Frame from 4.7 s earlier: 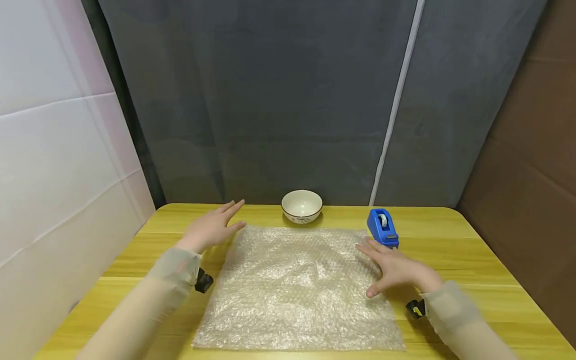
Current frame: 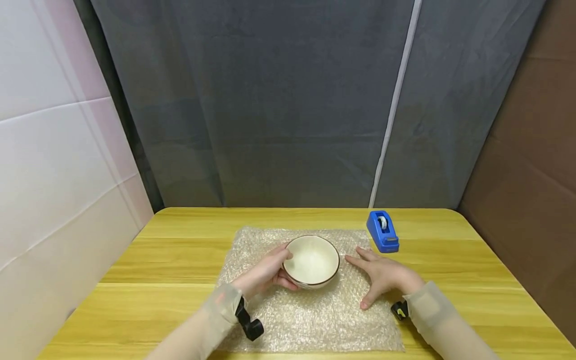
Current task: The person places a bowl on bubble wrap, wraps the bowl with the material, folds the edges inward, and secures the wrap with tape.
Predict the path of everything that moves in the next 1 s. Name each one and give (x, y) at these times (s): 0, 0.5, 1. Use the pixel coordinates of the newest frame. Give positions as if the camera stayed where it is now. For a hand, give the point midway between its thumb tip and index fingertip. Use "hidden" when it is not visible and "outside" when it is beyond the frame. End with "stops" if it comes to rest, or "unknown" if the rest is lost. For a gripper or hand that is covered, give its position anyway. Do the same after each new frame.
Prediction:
right hand: (340, 278) (341, 278) (340, 264)

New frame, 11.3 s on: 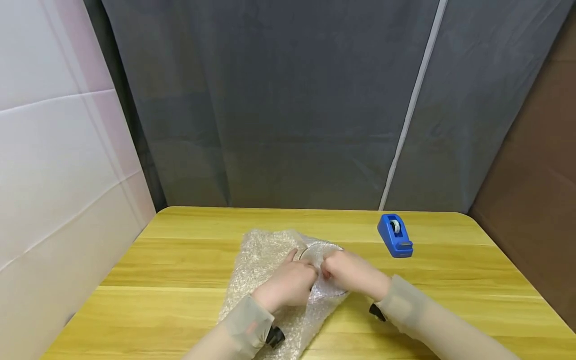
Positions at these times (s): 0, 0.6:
right hand: (318, 275) (314, 287)

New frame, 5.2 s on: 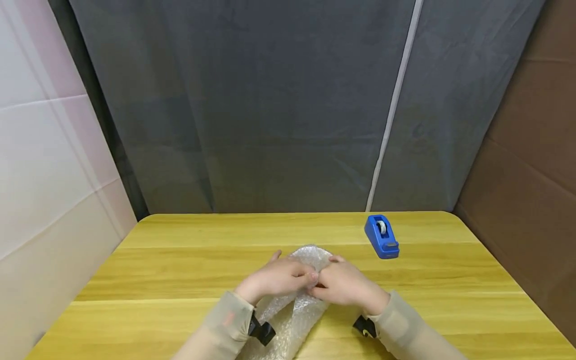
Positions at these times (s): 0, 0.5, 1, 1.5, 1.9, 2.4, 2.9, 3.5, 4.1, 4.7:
clear bubble wrap sheet: (290, 301) (290, 303) (290, 303) (290, 301) (283, 303) (283, 303) (296, 300) (310, 286) (309, 273) (312, 271)
left hand: (303, 281) (304, 287) (302, 301) (299, 278) (264, 258) (266, 271) (285, 296) (289, 292) (291, 274) (296, 253)
right hand: (303, 290) (296, 289) (302, 318) (306, 317) (302, 310) (302, 314) (303, 313) (296, 308) (288, 292) (303, 295)

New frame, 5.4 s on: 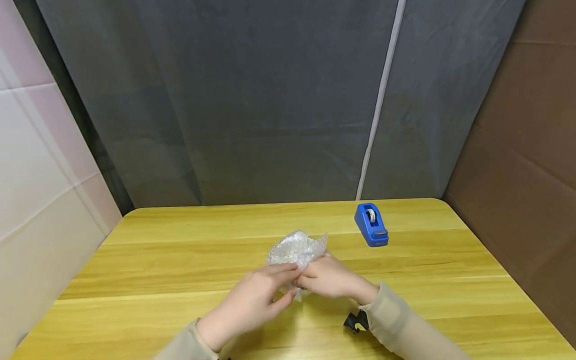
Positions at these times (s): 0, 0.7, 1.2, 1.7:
left hand: (286, 279) (289, 288) (289, 291) (293, 288)
right hand: (277, 273) (296, 282) (293, 269) (292, 271)

